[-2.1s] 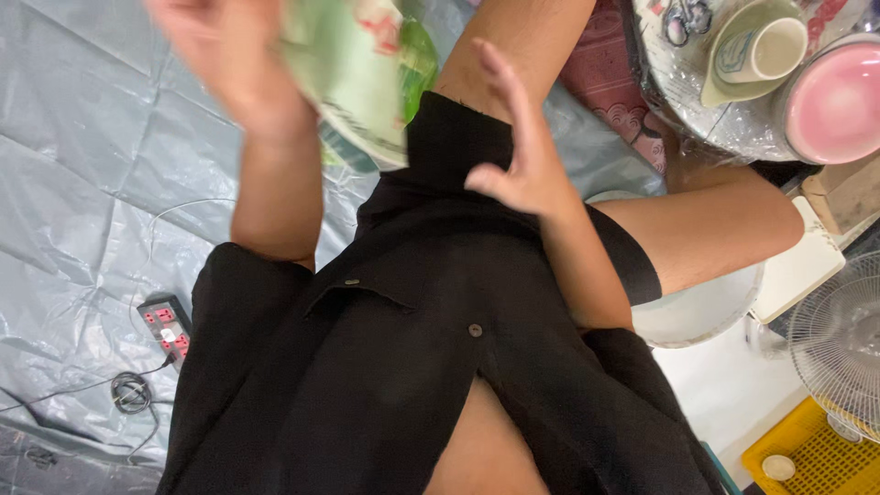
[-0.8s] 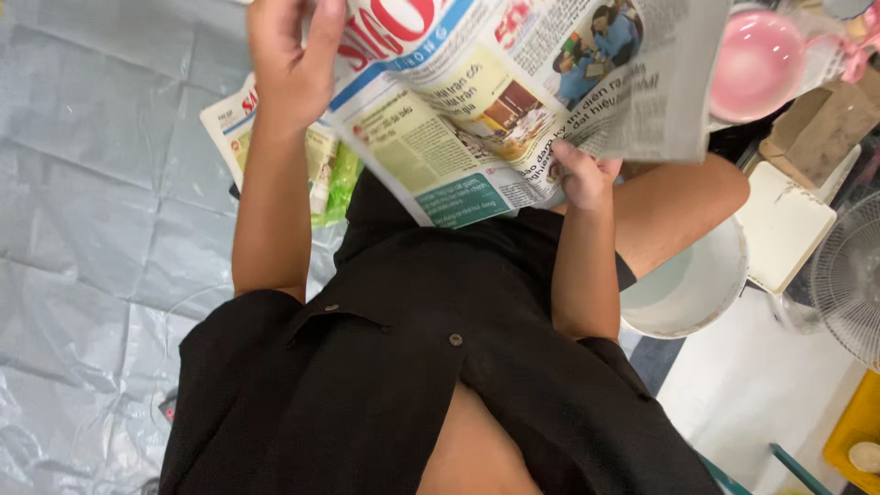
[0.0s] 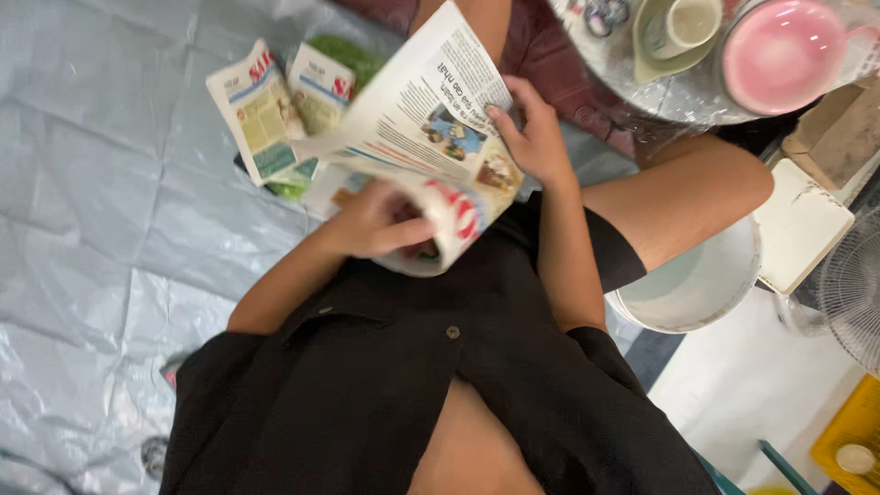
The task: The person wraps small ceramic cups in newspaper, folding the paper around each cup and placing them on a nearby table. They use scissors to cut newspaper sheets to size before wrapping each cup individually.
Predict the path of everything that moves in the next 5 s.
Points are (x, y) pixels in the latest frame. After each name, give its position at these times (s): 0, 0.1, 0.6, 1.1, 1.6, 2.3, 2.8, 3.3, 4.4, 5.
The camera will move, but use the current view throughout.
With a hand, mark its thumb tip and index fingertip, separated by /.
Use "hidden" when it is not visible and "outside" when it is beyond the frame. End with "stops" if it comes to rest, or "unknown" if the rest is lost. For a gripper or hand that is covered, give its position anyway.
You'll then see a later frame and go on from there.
large printed newspaper sheet: (433, 144) (443, 165) (471, 165) (491, 166) (494, 166) (487, 155) (487, 155) (487, 149) (475, 142) (452, 173)
left hand: (433, 231)/(447, 200) (469, 233)/(474, 221) (464, 251)/(465, 241) (464, 212)/(473, 212) (465, 187)/(470, 195) (481, 203)/(481, 197) (481, 212)/(477, 199) (484, 192)/(482, 184) (479, 268)/(497, 257) (511, 287)/(513, 278)
right hand: (493, 110)/(497, 86) (491, 125)/(499, 91) (511, 210)/(454, 145) (504, 232)/(458, 148) (495, 228)/(475, 129) (518, 221)/(486, 123) (527, 218)/(487, 119) (538, 207)/(516, 104) (582, 102)/(579, 98) (495, 139)/(499, 138)

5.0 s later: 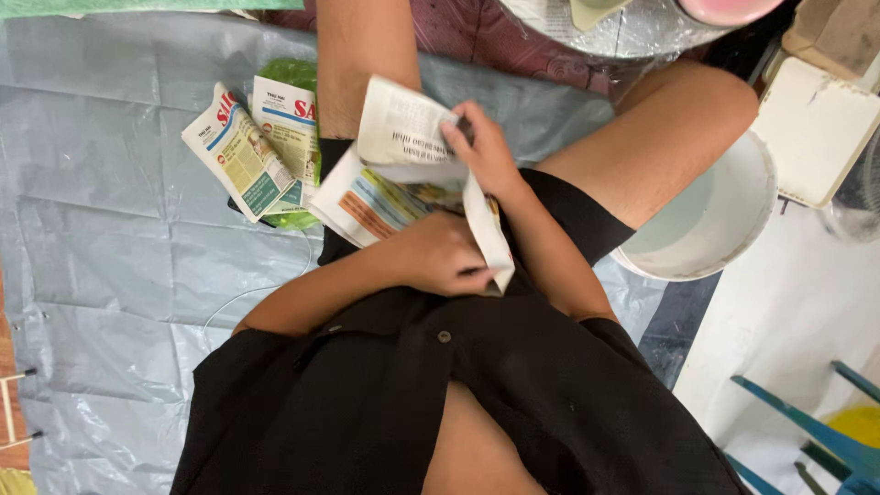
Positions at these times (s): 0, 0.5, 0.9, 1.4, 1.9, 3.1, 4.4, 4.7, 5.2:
large printed newspaper sheet: (410, 179) (401, 143) (395, 136) (546, 65) (388, 64) (360, 132) (363, 146) (358, 144) (391, 139)
left hand: (491, 278)/(492, 267) (476, 221)/(477, 204) (483, 218)/(477, 205) (341, 154)/(361, 127) (412, 195)/(398, 155) (406, 150)/(393, 134) (398, 173)/(402, 143) (415, 146)/(395, 154) (432, 172)/(430, 156)
right hand: (447, 130)/(453, 127) (499, 197)/(472, 97) (532, 183)/(470, 94) (660, 75)/(679, 20) (434, 114)/(419, 109) (417, 165)/(406, 152) (424, 163)/(419, 163) (400, 186)/(405, 174) (468, 144)/(461, 123)

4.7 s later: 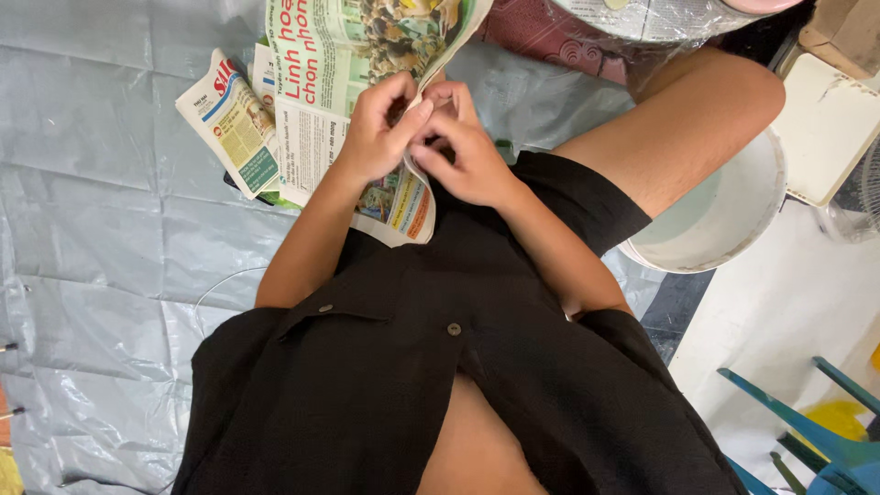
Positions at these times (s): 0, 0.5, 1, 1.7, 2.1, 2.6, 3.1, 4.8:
large printed newspaper sheet: (371, 103) (409, 100) (404, 122) (399, 108) (389, 101) (386, 107) (392, 113) (408, 101)
left hand: (434, 111)/(411, 117) (455, 143)/(453, 124) (396, 46)/(403, 7) (414, 60)/(454, 28) (452, 103)/(447, 73) outside (455, 79)/(466, 40) unknown
right hand: (416, 154)/(421, 141) (491, 113)/(485, 87) (478, 143)/(472, 102) (512, 112)/(491, 79) (496, 126)/(476, 90) (502, 156)/(474, 140) (463, 106)/(458, 90) (528, 74)/(527, 56)

